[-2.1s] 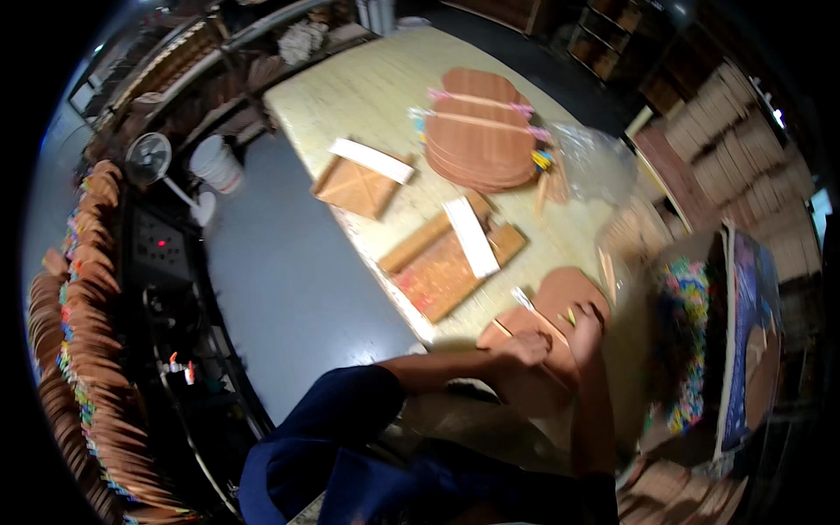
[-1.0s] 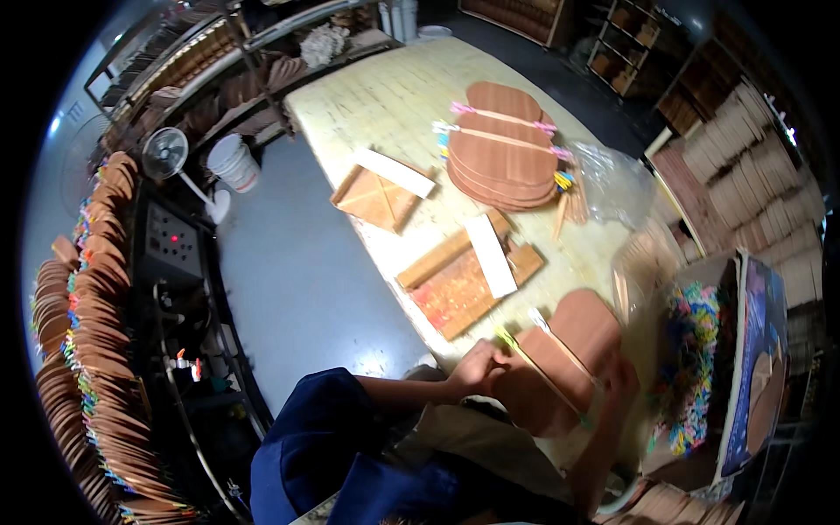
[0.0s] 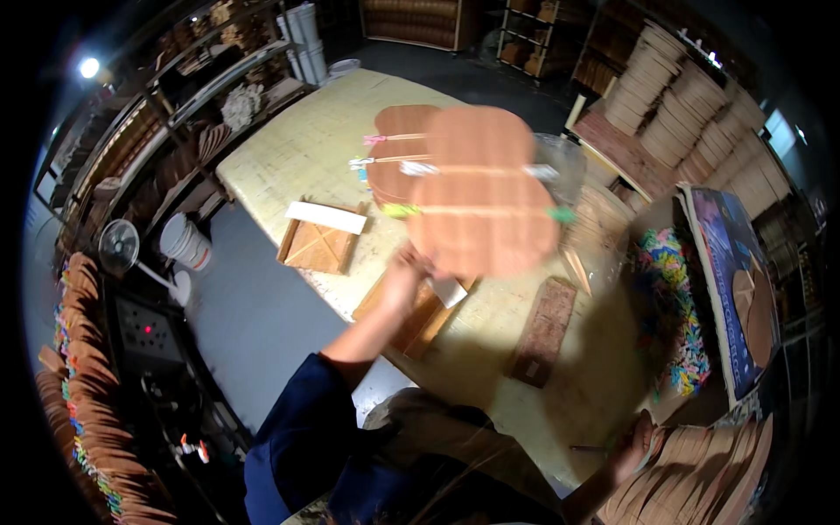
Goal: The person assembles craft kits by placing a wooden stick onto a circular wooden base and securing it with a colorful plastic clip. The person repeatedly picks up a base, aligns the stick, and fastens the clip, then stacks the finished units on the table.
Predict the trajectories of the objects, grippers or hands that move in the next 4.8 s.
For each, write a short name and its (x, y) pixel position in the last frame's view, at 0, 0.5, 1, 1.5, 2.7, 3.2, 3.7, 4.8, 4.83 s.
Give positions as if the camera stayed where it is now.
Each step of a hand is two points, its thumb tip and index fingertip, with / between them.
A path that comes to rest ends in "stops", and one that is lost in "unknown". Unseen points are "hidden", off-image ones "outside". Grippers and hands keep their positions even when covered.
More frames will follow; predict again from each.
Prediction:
guitar-shaped wooden panel: (480, 194) (421, 153) (428, 162) stops
guitar-shaped wooden panel: hidden (737, 499) (725, 497) (737, 512) (539, 354) (558, 352) (555, 347) stops
lime green plastic clip: (400, 210) (358, 160) (364, 168) stops
bunch of colorful plastic clips: hidden hidden hidden hidden hidden hidden (678, 262) (616, 371) (616, 370)
left hand: (432, 251)/(434, 244) (393, 178)/(380, 177) (656, 471)/(692, 462) (677, 520)/(716, 507) (512, 330)/(524, 329) (547, 335)/(558, 307) (568, 382)/(578, 361) (562, 366)/(573, 346) (558, 365)/(570, 344)
right hand: (643, 425)/(647, 412) (654, 472)/(655, 463) unknown

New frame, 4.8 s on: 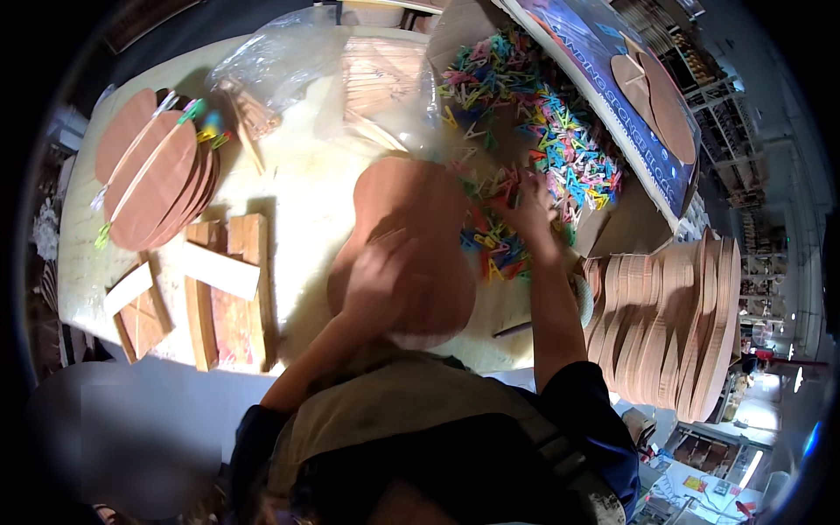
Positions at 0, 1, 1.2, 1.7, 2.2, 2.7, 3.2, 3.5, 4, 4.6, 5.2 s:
thin wooden stick: hidden (230, 281) (215, 246) (400, 255) (413, 246) (411, 246) (406, 246) (391, 244) (371, 241) (403, 242) (396, 249)
yellow plastic clip: hidden hidden hidden (480, 259) (471, 249) (463, 248) stops
orange plastic clip: hidden hidden hidden hidden hidden hidden (418, 192) (390, 208) (350, 232) (333, 247) (333, 247)
bunch of colorful plastic clips: (499, 236) (512, 221) stops
left hand: (413, 281)/(413, 250) (216, 275)/(219, 275) (215, 249)/(216, 247) (381, 258)/(383, 256) (413, 245)/(414, 244) (413, 242)/(412, 243) (412, 248)/(413, 248) (418, 249)/(421, 246) (417, 245)/(427, 231) (405, 241)/(407, 238) (146, 302)/(144, 304)
right hand: (503, 201)/(524, 177) (500, 268)/(498, 260) (494, 273)/(496, 262) (492, 253)/(488, 246) (479, 248)/(476, 243) (478, 221)/(480, 212) (432, 192)/(434, 178) (366, 191)/(370, 181) (332, 219)/(332, 218) (477, 223)/(472, 202) (484, 268)/(488, 253)

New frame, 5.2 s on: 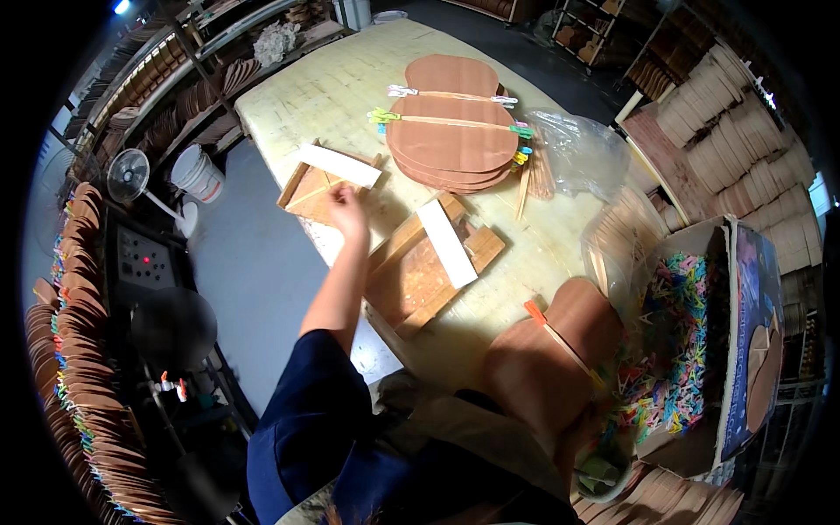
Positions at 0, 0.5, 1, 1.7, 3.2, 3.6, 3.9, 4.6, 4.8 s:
thin wooden stick: (331, 186) (346, 177) (587, 331) (606, 401) (589, 394) (571, 384) (533, 354) (524, 351) (530, 360)
yellow plastic clip: hidden hidden hidden (601, 418) (582, 414) hidden hidden hidden hidden
blue plastic clip: hidden hidden hidden hidden (615, 358) (590, 309) (513, 295) (500, 329) (503, 320)
left hand: (348, 187)/(343, 185) (336, 176)/(336, 180) (494, 300)/(496, 302) (536, 367)/(539, 366) (535, 366)/(538, 364) (536, 368)/(545, 364) (535, 370)/(552, 363) stops
right hand: (578, 408)/(588, 400) (581, 420)/(597, 411) (573, 420)/(586, 417) (589, 418)/(592, 419) (607, 344)/(610, 337) (569, 305)/(575, 299) (504, 286)/(502, 286) (484, 314)/(482, 311) (496, 318)/(494, 318)

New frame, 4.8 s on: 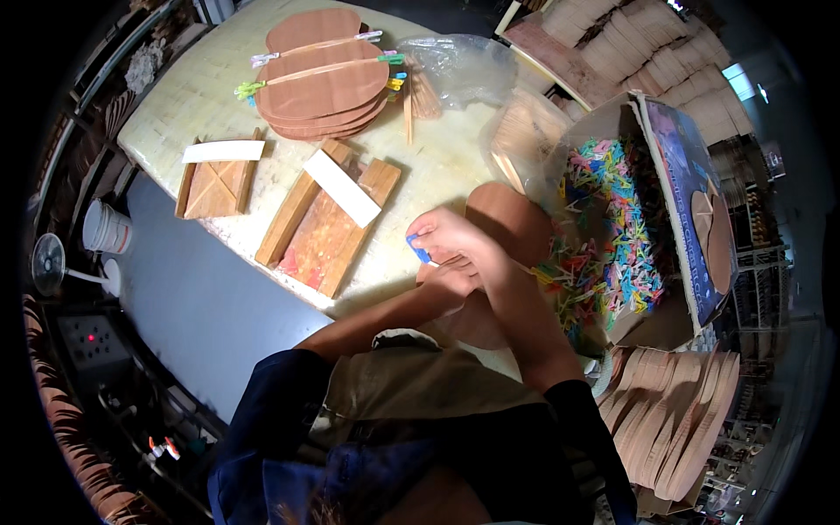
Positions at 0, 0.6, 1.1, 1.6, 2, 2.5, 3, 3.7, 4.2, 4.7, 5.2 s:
guitar-shaped wooden panel: (488, 265) (490, 268) (480, 244) (330, 63) (325, 71) stops
guitar-shaped wooden panel: (709, 429) (709, 429) (709, 429) (709, 429) (707, 425) (709, 435) (600, 307) (494, 276) stops
thin wooden stick: (504, 256) (496, 255) (494, 228) (321, 41) (318, 52) stops
thin wooden stick: (453, 277) (483, 292) (476, 269) (324, 66) (320, 82) stops
thin wooden stick: hidden hidden hidden hidden hidden hidden hidden hidden (331, 206) (329, 183) (510, 261)
yellow plastic clip: (543, 278) (543, 278) (545, 256) (376, 29) (369, 43) stops
orange plastic clip: hidden (450, 230) (443, 200) (265, 54) (260, 66) stops
yellow plastic clip: hidden (542, 321) (546, 302) (398, 56) (395, 72) stops
blue plastic clip: (417, 248) (420, 256) (408, 232) (250, 83) (246, 100) stops
left hand: (474, 288)/(489, 277) (448, 297)/(456, 290) (414, 289)/(420, 272) (275, 111)/(270, 107) (566, 300)/(596, 275) (654, 447)/(689, 452) (538, 305)/(547, 275) (456, 259)/(454, 248) (335, 209)/(328, 204) (326, 188)/(327, 187) (510, 261)/(511, 263)
right hand: (415, 252)/(414, 252) (560, 252)/(567, 222) (693, 461)/(686, 463) (689, 479)/(683, 477) (693, 460)/(689, 466) (702, 470)/(695, 481) (593, 390)/(601, 383) (529, 343)/(528, 341) (523, 334)/(527, 329) (542, 328)/(544, 324) (552, 297)/(551, 289)

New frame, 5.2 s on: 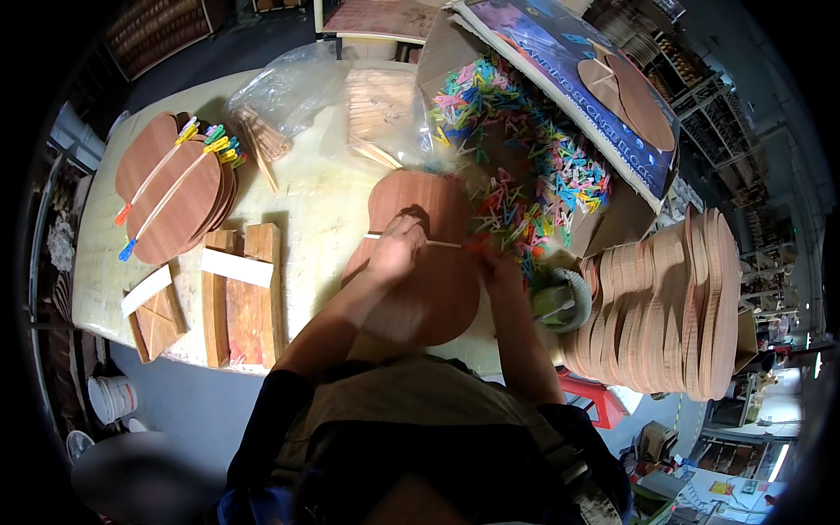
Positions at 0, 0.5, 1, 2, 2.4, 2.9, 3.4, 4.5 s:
thin wooden stick: (415, 240) (414, 241) (416, 241) (391, 236) (413, 246) (406, 246) stops
thin wooden stick: hidden hidden hidden hidden hidden hidden (155, 312) (172, 312)
left hand: (416, 240)/(418, 241) (419, 244)/(420, 242) (421, 243)/(421, 243) (427, 242)/(431, 234) (412, 250)/(414, 247) (323, 253)/(319, 235) (160, 308)/(161, 309) (157, 311)/(158, 314)
right hand: (488, 245)/(484, 237) (486, 251)/(480, 245) (463, 201)/(464, 191) (355, 231)/(355, 233) (459, 200)/(457, 178) (480, 260)/(479, 237) (514, 272)/(515, 270) (495, 291)/(506, 286)

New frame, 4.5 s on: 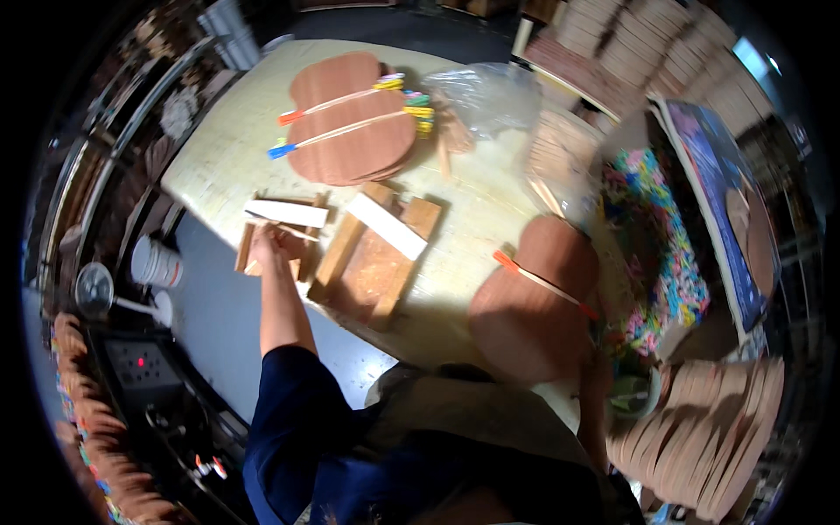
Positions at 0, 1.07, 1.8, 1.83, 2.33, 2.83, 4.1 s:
guitar-shaped wooden panel: (537, 301) (537, 301) (537, 301) (537, 301) (537, 301) (537, 301) (344, 115)
thin wooden stick: (547, 285) (547, 285) (547, 285) (547, 285) (547, 285) (547, 285) (336, 94)
thin wooden stick: (285, 228) (530, 318) (529, 317) (530, 317) (496, 301) hidden (344, 118)
red-orange plastic clip: (589, 312) (589, 312) (589, 312) (589, 312) (589, 312) (589, 312) (383, 80)
orange plastic clip: (505, 261) (505, 261) (505, 261) (505, 261) hidden hidden (286, 113)
pink plastic clip: hidden (585, 352) (589, 346) (589, 346) hidden hidden (409, 96)
green plastic clip: hidden hidden (593, 273) (573, 278) (470, 289) hidden (273, 143)
left hand: (270, 219)/(269, 222) (531, 319)/(534, 318) (533, 319)/(536, 318) (533, 319)/(536, 318) (544, 315)/(554, 307) (531, 324)/(537, 315) (310, 159)/(309, 156)
right hand: (585, 359)/(595, 359) (592, 355)/(586, 351) (583, 276)/(586, 265) (571, 268)/(573, 257) (454, 280)/(452, 278) (475, 276)/(473, 272) unknown

